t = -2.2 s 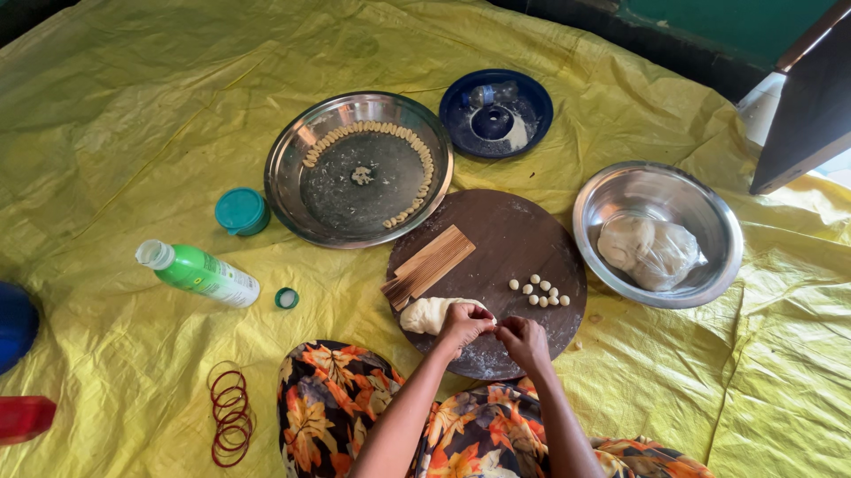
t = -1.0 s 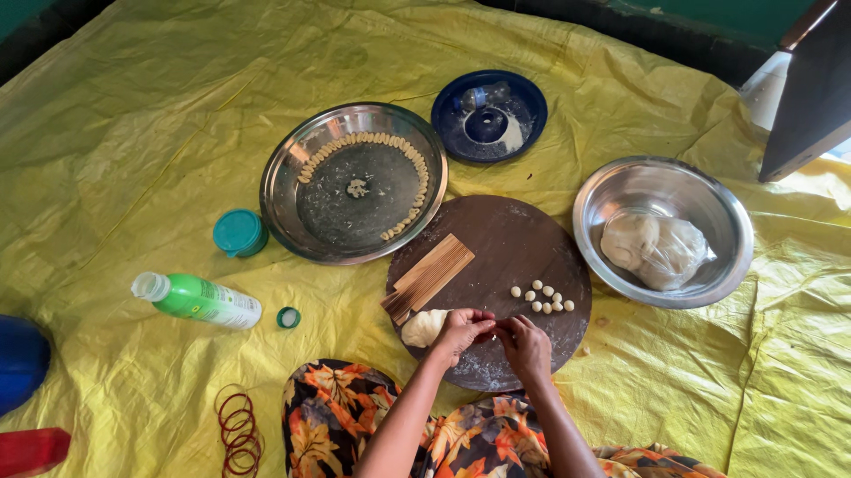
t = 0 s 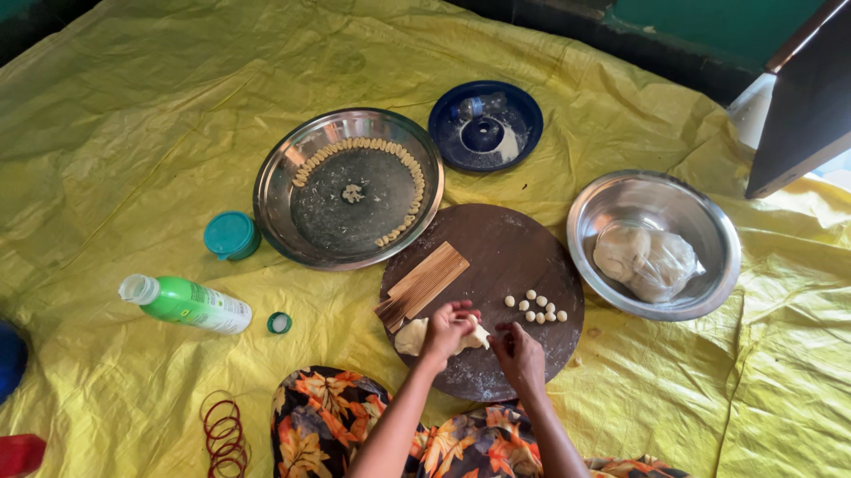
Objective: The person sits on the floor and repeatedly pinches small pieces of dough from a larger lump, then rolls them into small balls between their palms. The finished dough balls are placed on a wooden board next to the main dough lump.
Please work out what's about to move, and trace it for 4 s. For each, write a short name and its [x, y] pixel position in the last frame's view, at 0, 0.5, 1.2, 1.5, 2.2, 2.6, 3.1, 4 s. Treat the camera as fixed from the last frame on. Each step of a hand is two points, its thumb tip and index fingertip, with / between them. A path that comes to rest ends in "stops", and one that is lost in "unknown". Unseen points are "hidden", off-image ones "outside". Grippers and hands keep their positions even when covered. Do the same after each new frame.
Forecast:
small dough ball: [472, 320] [558, 335] [565, 326] stops
left hand: [472, 321]/[471, 305] [488, 339]/[473, 305] [478, 349]/[474, 305] [470, 341]/[479, 307] [478, 333]/[476, 311] [485, 344]/[481, 335] [482, 340]/[479, 334] [478, 328]/[477, 322]
right hand: [487, 339]/[495, 326] [548, 332]/[562, 330] [480, 340]/[479, 326] [484, 335]/[485, 327] [494, 338]/[487, 325] [493, 341]/[490, 332] [484, 344]/[488, 330] [488, 335]/[486, 322]

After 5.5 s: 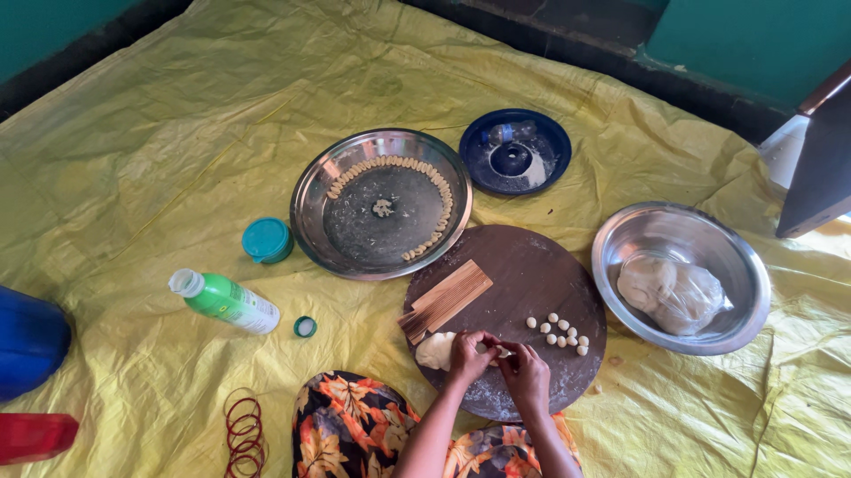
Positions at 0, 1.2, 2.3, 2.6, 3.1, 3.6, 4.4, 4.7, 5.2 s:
small dough ball: [503, 352] hidden [522, 349] [522, 351] [519, 345] [524, 351] [533, 361] [488, 328] [505, 358]
left hand: [497, 351]/[495, 345] [511, 355]/[503, 349] [506, 341]/[507, 344] [506, 342]/[509, 346] [504, 333]/[513, 348] [513, 348]/[512, 355] [502, 346]/[500, 343] [484, 326]/[489, 330] [497, 348]/[497, 344]
right hand: [500, 359]/[502, 343] [508, 371]/[505, 345] [534, 351]/[528, 341] [532, 356]/[532, 342] [522, 361]/[521, 338] [515, 363]/[519, 352] [528, 357]/[518, 350] [504, 368]/[517, 336] [509, 363]/[509, 341]

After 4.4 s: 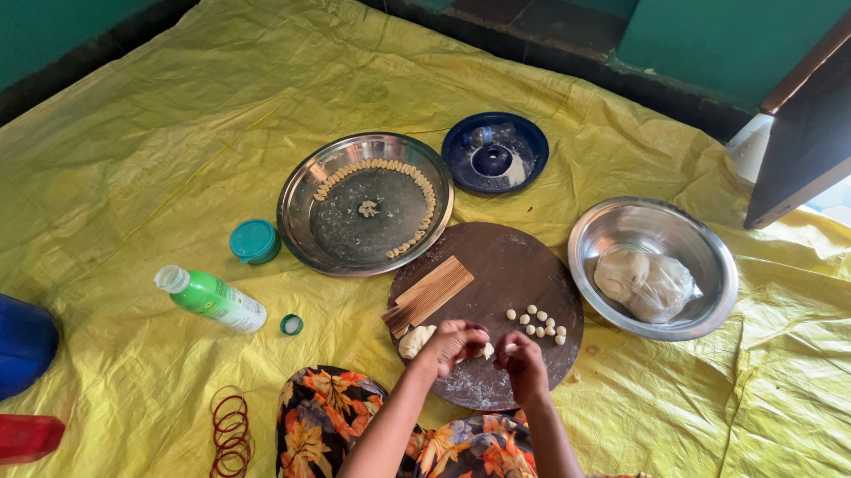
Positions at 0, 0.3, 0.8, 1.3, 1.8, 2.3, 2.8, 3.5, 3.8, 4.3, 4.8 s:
small dough ball: [511, 348] [469, 318] [484, 345] hidden hidden hidden hidden [470, 338] [481, 341] [542, 347] [540, 353]
left hand: [481, 334]/[480, 331] [465, 315]/[469, 320] [477, 336]/[477, 333] [480, 345]/[479, 342] [475, 346]/[475, 344] [471, 346]/[471, 353] [459, 331]/[460, 334] [468, 340]/[466, 330] [478, 346]/[477, 332] [462, 354]/[468, 325] [459, 373]/[470, 319]
right hand: [506, 344]/[497, 338] [484, 356]/[497, 326] [487, 349]/[486, 327] [485, 351]/[485, 342] [480, 352]/[480, 342] [476, 353]/[480, 349] [502, 345]/[506, 331] [478, 364]/[492, 358] [487, 351]/[486, 334] [535, 349]/[547, 336] [472, 357]/[472, 335]

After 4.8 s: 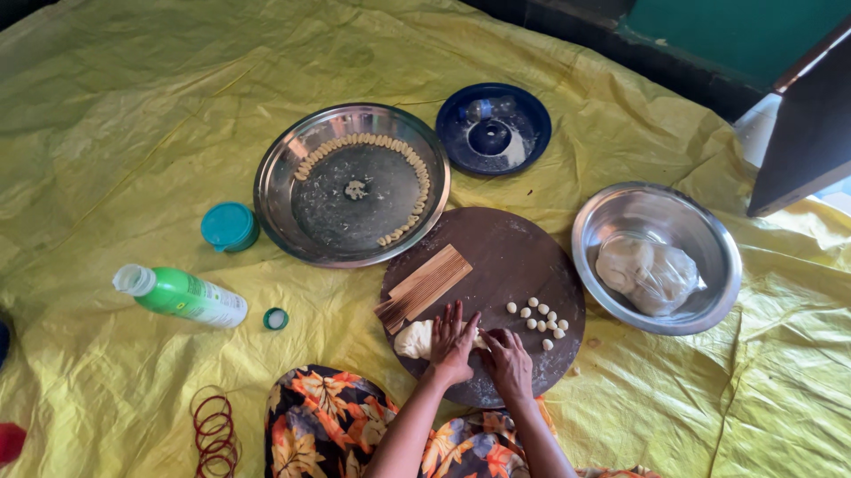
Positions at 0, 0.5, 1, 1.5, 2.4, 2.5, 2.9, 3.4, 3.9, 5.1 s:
small dough ball: hidden [482, 352] [489, 360] [481, 335] [476, 331] [474, 331] [480, 336] [482, 341] stops
left hand: [464, 364]/[475, 309] [470, 357]/[470, 303] [482, 356]/[478, 317] [486, 344]/[482, 341] [481, 340]/[477, 323] [483, 344]/[480, 327] [478, 341]/[477, 336] stops
right hand: [480, 352]/[481, 330] [483, 351]/[484, 345] [503, 360]/[491, 337] [490, 342]/[487, 334] [484, 344]/[487, 332] [486, 345]/[486, 335] [492, 343]/[490, 328] [484, 346]/[487, 333] [491, 346]/[486, 333] [480, 353]/[483, 335]

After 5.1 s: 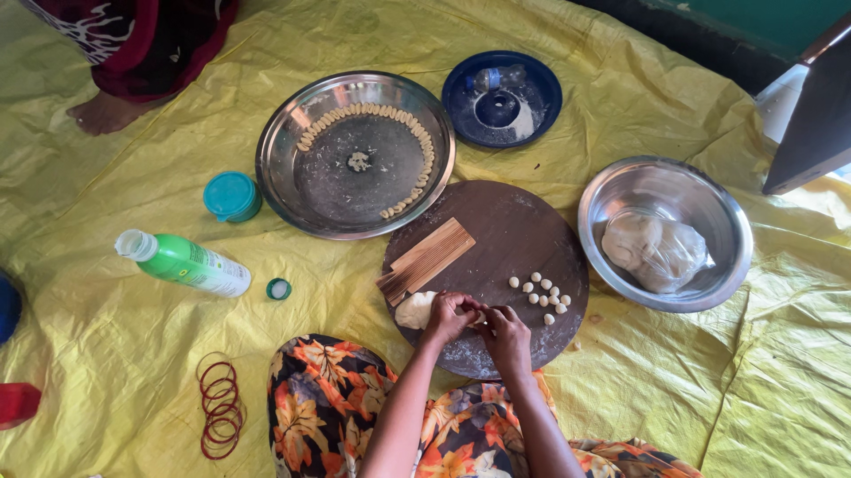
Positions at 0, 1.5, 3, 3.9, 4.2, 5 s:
small dough ball: [480, 317] [475, 307] [484, 307] [500, 309] [497, 310] hidden
left hand: [479, 315]/[477, 311] [483, 326]/[478, 322] [479, 307]/[482, 302] [479, 296]/[482, 295] [486, 298]/[487, 305] [487, 320]/[489, 313]
right hand: [479, 325]/[482, 307] [480, 330]/[471, 308] [488, 312]/[487, 299] [506, 311]/[506, 300] [502, 311]/[501, 304] [490, 323]/[492, 315]

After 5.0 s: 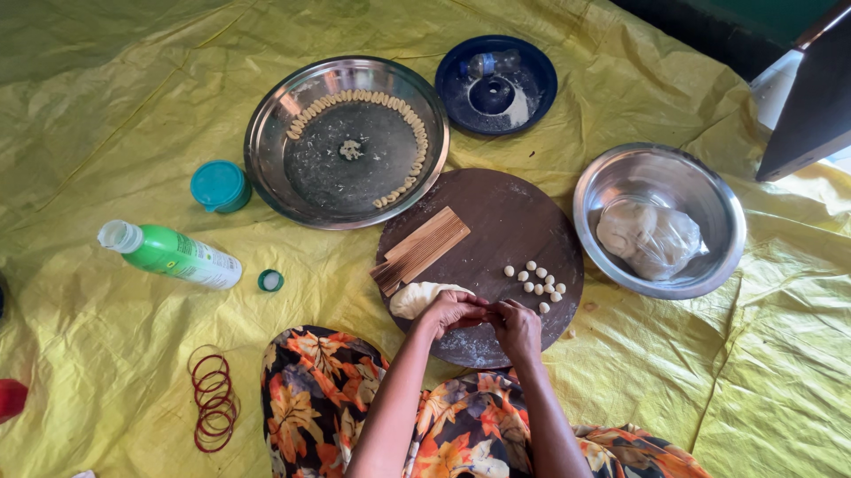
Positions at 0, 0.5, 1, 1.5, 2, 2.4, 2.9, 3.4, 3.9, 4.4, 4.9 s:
small dough ball: hidden hidden hidden hidden hidden [486, 304] [480, 308] [495, 304] [511, 300] [502, 300] hidden
left hand: [483, 310]/[484, 303] [483, 311]/[483, 303] [482, 308]/[480, 300] [462, 282]/[464, 292] [475, 290]/[471, 295] [472, 287]/[475, 297] [476, 291]/[477, 301] [480, 313]/[480, 311] [433, 313]/[436, 312] [396, 305]/[404, 305] [395, 294]/[411, 298]
right hand: [486, 314]/[488, 306] [484, 322]/[487, 310] [490, 318]/[492, 314] [505, 315]/[523, 280] [486, 309]/[489, 294] [486, 312]/[489, 311] [486, 316]/[490, 307] [485, 320]/[486, 316] [515, 305]/[504, 300] [478, 310]/[485, 308] [502, 388]/[520, 399]

